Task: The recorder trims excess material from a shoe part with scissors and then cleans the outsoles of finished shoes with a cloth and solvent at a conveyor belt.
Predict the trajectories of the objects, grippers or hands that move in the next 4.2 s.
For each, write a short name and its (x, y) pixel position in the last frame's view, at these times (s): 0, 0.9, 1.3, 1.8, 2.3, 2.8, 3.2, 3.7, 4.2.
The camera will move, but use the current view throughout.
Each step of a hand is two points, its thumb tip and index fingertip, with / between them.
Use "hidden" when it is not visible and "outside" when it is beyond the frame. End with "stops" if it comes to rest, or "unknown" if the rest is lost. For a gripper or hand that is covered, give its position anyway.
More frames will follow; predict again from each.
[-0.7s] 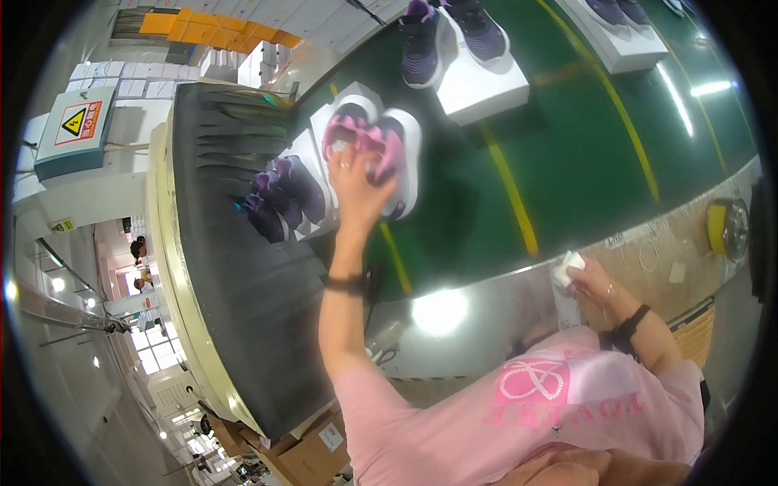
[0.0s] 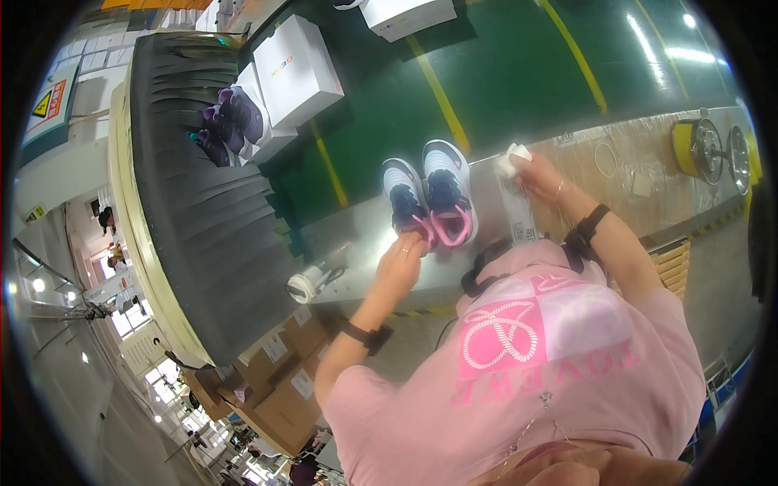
pair of pink, navy and white sneakers: (429, 198) (440, 213) (455, 222) (457, 228) (460, 235) (464, 230) (465, 215) (457, 215) (449, 225)
white cleaning cloth: (512, 162) (513, 160) (461, 185) (441, 215) (432, 164) (471, 146) (431, 282) (444, 279) (488, 257)
left hand: (422, 255)/(428, 236) (381, 247)/(409, 215) (399, 250)/(423, 224) (410, 248)/(427, 228) (406, 248)/(425, 228) (409, 247)/(422, 230) (414, 249)/(427, 233) (405, 251)/(426, 227) (403, 255)/(422, 226)
right hand: (512, 156)/(507, 158) (511, 154)/(506, 155) (454, 202)/(456, 177) (442, 222)/(435, 200) (427, 186)/(428, 162) (464, 158)/(471, 136) (442, 284)/(420, 266) (452, 275)/(439, 258) (491, 266)/(480, 242)

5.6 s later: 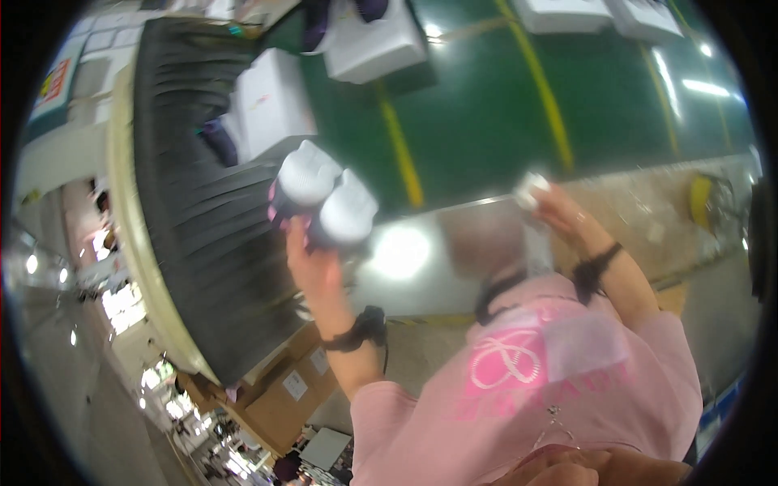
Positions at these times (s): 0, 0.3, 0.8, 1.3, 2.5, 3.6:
pair of pink, navy and white sneakers: (323, 198) (252, 145) (237, 120) stops
white cleaning cloth: (530, 190) (530, 194) (530, 201) (527, 201) (742, 213) (740, 197)
pair of purple sneakers with white soles: (340, 15) (340, 15) (340, 15) (333, 8) (478, 216) (506, 212)
left hand: (285, 223)/(296, 205) (223, 144)/(219, 136) (273, 30)/(250, 29) (354, 3)/outside (485, 283)/(491, 260) (465, 235)/(486, 203)
right hand: (530, 189)/(522, 183) (529, 193)/(523, 187) (530, 201)/(525, 192) (527, 202)/(522, 194) (741, 216)/(754, 216) (738, 197)/(750, 196)

